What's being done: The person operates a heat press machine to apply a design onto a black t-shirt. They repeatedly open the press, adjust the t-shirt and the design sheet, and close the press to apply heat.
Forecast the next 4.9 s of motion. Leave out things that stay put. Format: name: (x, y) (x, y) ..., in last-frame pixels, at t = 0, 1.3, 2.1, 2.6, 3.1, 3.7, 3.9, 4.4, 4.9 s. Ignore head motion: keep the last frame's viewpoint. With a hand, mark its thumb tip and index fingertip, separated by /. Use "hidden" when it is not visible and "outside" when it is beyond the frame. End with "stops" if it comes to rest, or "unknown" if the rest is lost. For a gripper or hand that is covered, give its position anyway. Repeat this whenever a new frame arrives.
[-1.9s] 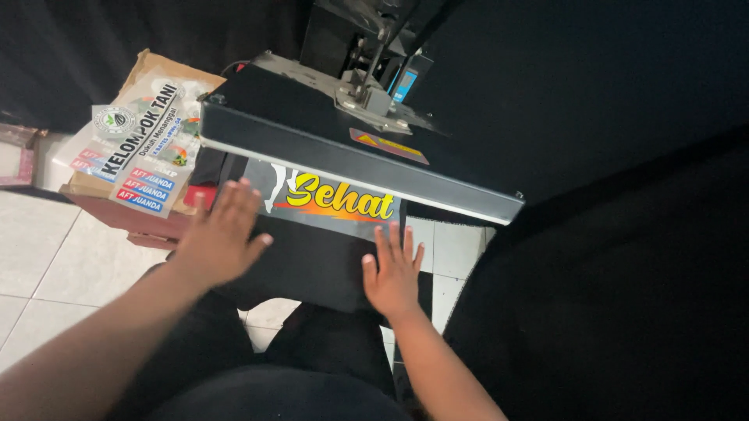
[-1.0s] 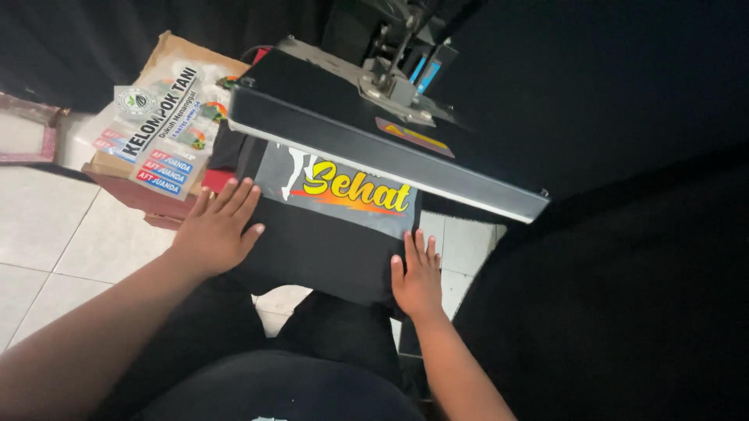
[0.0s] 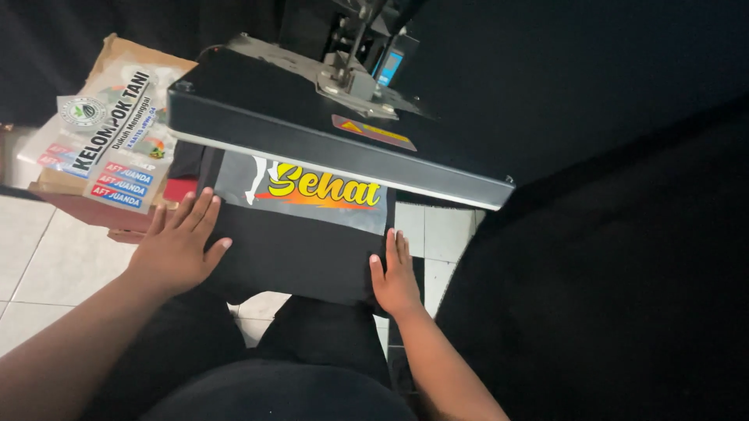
black heat press lid with handle: (339, 119) (319, 174) (311, 175) stops
left hand: (229, 240)/(218, 200) (199, 214)/(173, 230) (203, 239)/(191, 225) (286, 214)/(270, 174) (289, 219)/(270, 174) (288, 220)/(269, 174) (288, 220)/(270, 174) (290, 219)/(275, 174) (289, 218)/(277, 176)
right hand: (374, 254)/(391, 230) (429, 253)/(436, 266) (405, 263)/(413, 246) (356, 221)/(361, 190) (353, 220)/(365, 191) (356, 223)/(379, 182) (354, 227)/(362, 190) stops

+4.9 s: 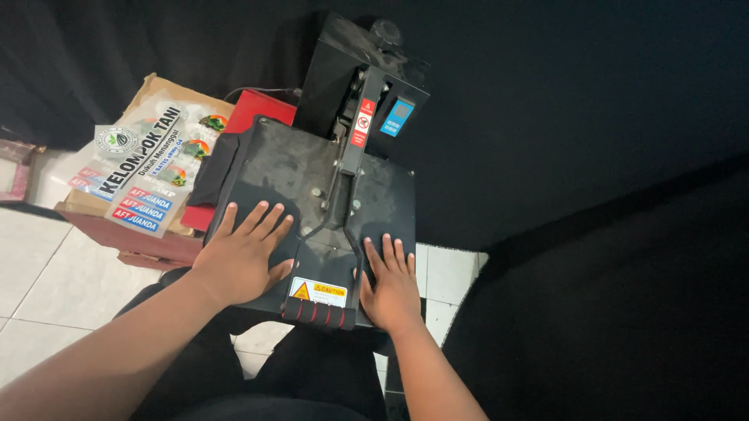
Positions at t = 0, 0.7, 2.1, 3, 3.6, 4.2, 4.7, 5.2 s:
left hand: (297, 263)/(289, 220) (296, 264)/(290, 219) (288, 266)/(282, 224) (289, 274)/(284, 231) (248, 242)/(221, 205) (300, 329)/(308, 285) (284, 269)/(272, 229) (271, 285)/(263, 244)
right hand: (360, 271)/(368, 241) (365, 271)/(384, 231) (362, 271)/(367, 246) (365, 276)/(373, 245) (409, 270)/(422, 251) (324, 330)/(330, 291) (363, 277)/(382, 247) (364, 306)/(380, 276)

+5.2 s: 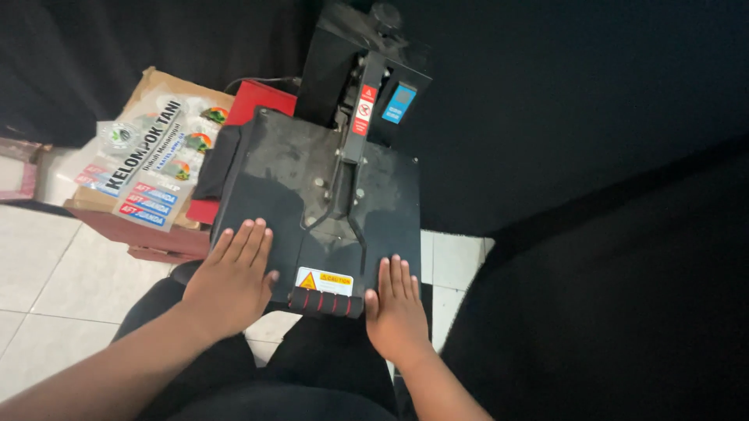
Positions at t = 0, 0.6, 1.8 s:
left hand: (276, 272)/(266, 231) (284, 248)/(275, 208) (275, 281)/(270, 237)
right hand: (368, 290)/(384, 260) (368, 266)/(385, 238) (375, 290)/(375, 276)

